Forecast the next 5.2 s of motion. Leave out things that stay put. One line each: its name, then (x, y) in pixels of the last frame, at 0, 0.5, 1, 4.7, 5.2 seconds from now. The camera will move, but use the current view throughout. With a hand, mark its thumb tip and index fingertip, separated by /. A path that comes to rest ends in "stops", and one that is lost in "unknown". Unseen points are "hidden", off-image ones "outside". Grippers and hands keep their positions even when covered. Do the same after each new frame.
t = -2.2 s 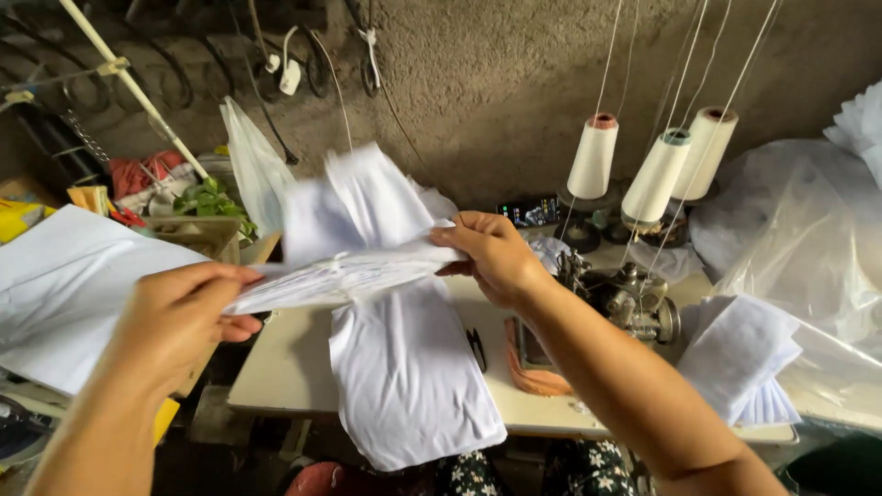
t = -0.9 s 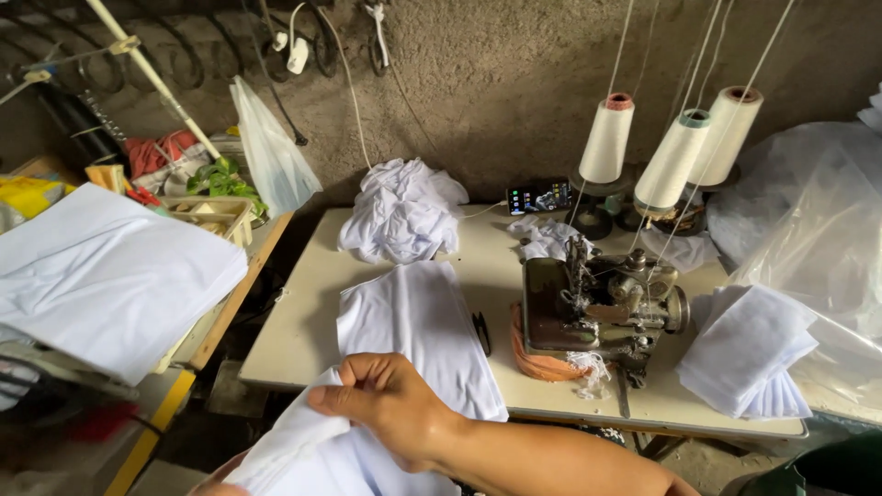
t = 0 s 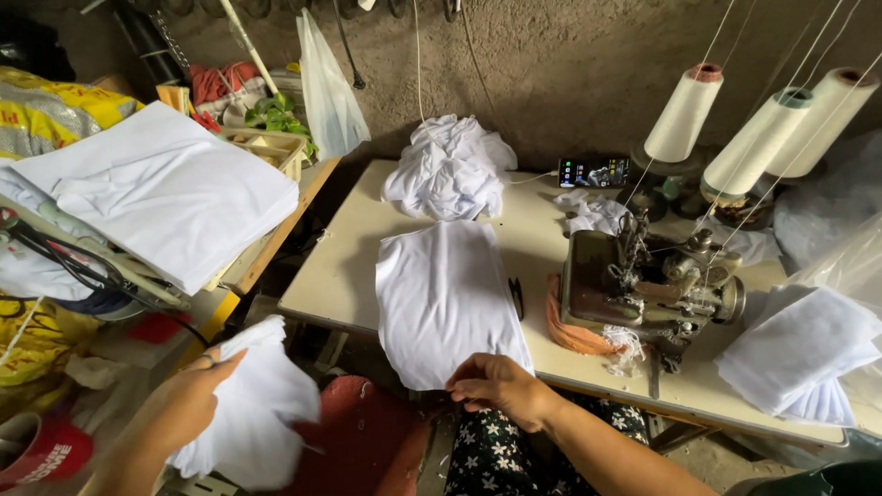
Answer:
stack of white fabric pieces: (255, 409) (347, 384) stops
right hand: (453, 390)/(454, 384) (492, 430)/(490, 425) (514, 420)/(514, 418) unknown

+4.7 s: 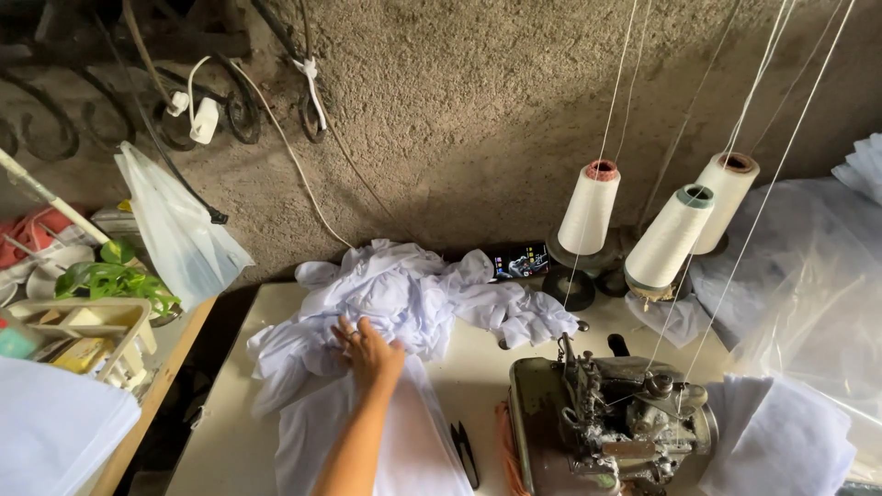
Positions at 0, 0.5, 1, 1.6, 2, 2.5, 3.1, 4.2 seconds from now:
white cuffed garment piece: hidden (410, 302) (412, 321) outside outside outside outside outside
left hand: (398, 338)/(373, 321) (434, 310)/(424, 300) (370, 272)/(379, 276) outside/(420, 472) outside outside outside outside

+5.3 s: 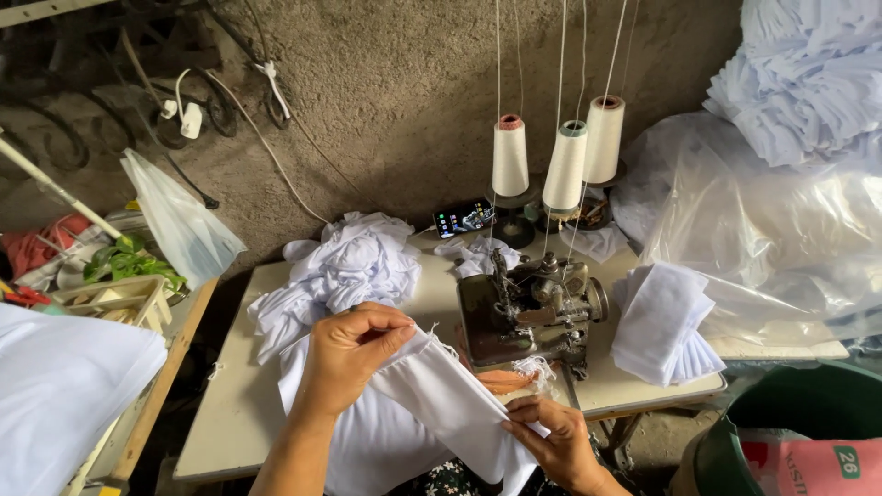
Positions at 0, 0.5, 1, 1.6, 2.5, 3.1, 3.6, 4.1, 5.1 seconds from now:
white cuffed garment piece: (452, 406) (494, 403) (513, 416) (519, 410) (504, 392) (504, 386) (509, 365) (506, 379) (510, 364)
left hand: (412, 333)/(412, 326) (501, 328)/(501, 323) (503, 367)/(509, 336) (512, 356)/(516, 329) (518, 357)/(515, 338) (518, 354)/(507, 335) (513, 351)/(497, 340) unknown
right hand: (503, 428)/(510, 423) (521, 468)/(521, 468) unknown

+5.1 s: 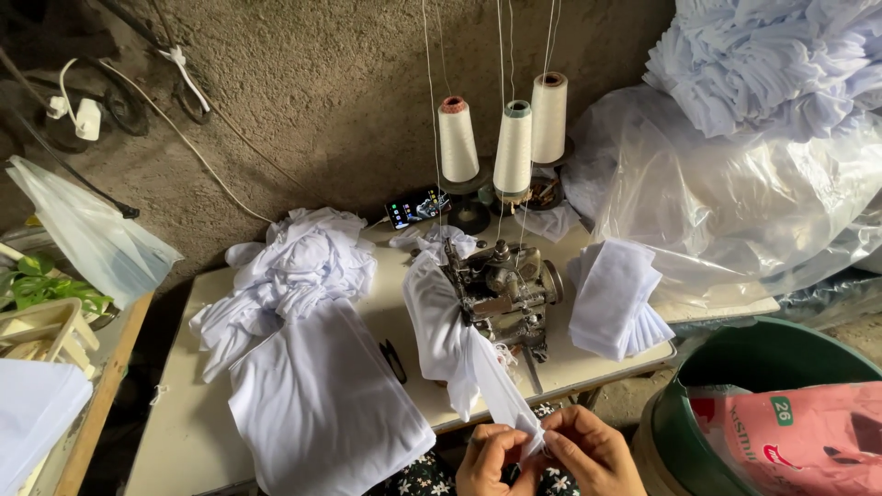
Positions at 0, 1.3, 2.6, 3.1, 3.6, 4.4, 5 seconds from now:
white cuffed garment piece: (466, 361) (471, 358) (459, 380) (450, 355) (457, 374) (437, 331) (440, 331)
right hand: (548, 434)/(536, 423) (555, 430)/(556, 425) (553, 459)/(555, 439) unknown

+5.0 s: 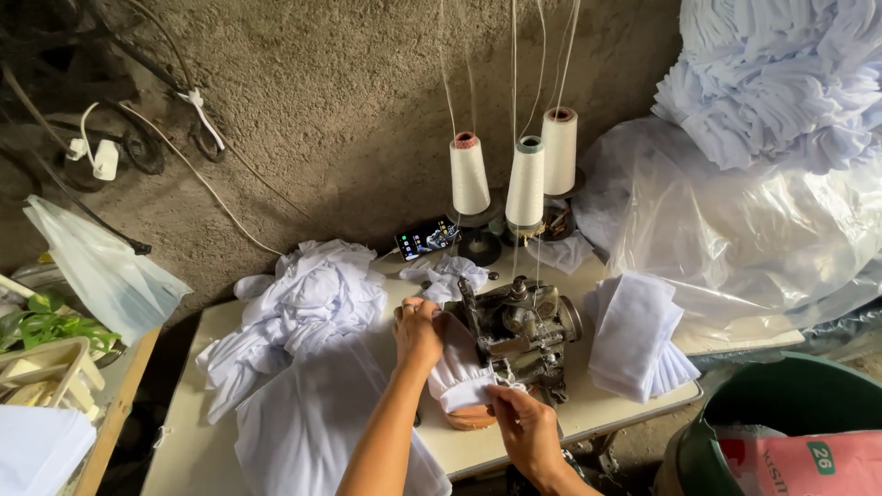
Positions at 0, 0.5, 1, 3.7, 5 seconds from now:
white cuffed garment piece: (455, 365) (449, 346) (408, 377) outside (328, 460)
left hand: (443, 314)/(438, 316) (422, 293)/(417, 299) (375, 349)/(380, 338) outside (235, 426)/(235, 416)
right hand: (496, 403)/(487, 389) (493, 399)/(487, 365) (490, 410)/(502, 401) (430, 471)/(423, 430) outside/(448, 473)

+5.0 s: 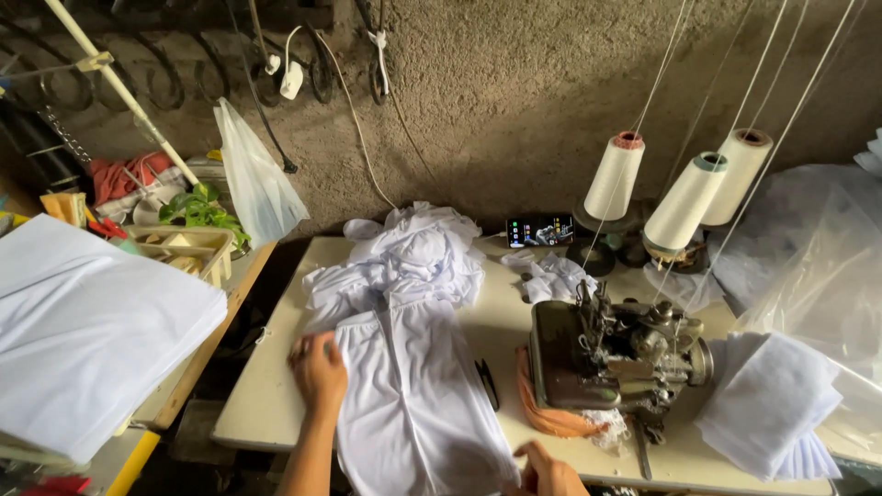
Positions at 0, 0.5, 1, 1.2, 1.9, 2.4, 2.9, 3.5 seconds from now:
white cuffed garment piece: hidden (342, 273) (366, 271) (435, 344) outside outside outside outside
left hand: (329, 347)/(332, 338) (310, 270)/(320, 274) (355, 173)/(361, 159) (406, 230)/(417, 213) outside/(578, 492) (583, 472)/(589, 472) outside (703, 482)/(670, 465)

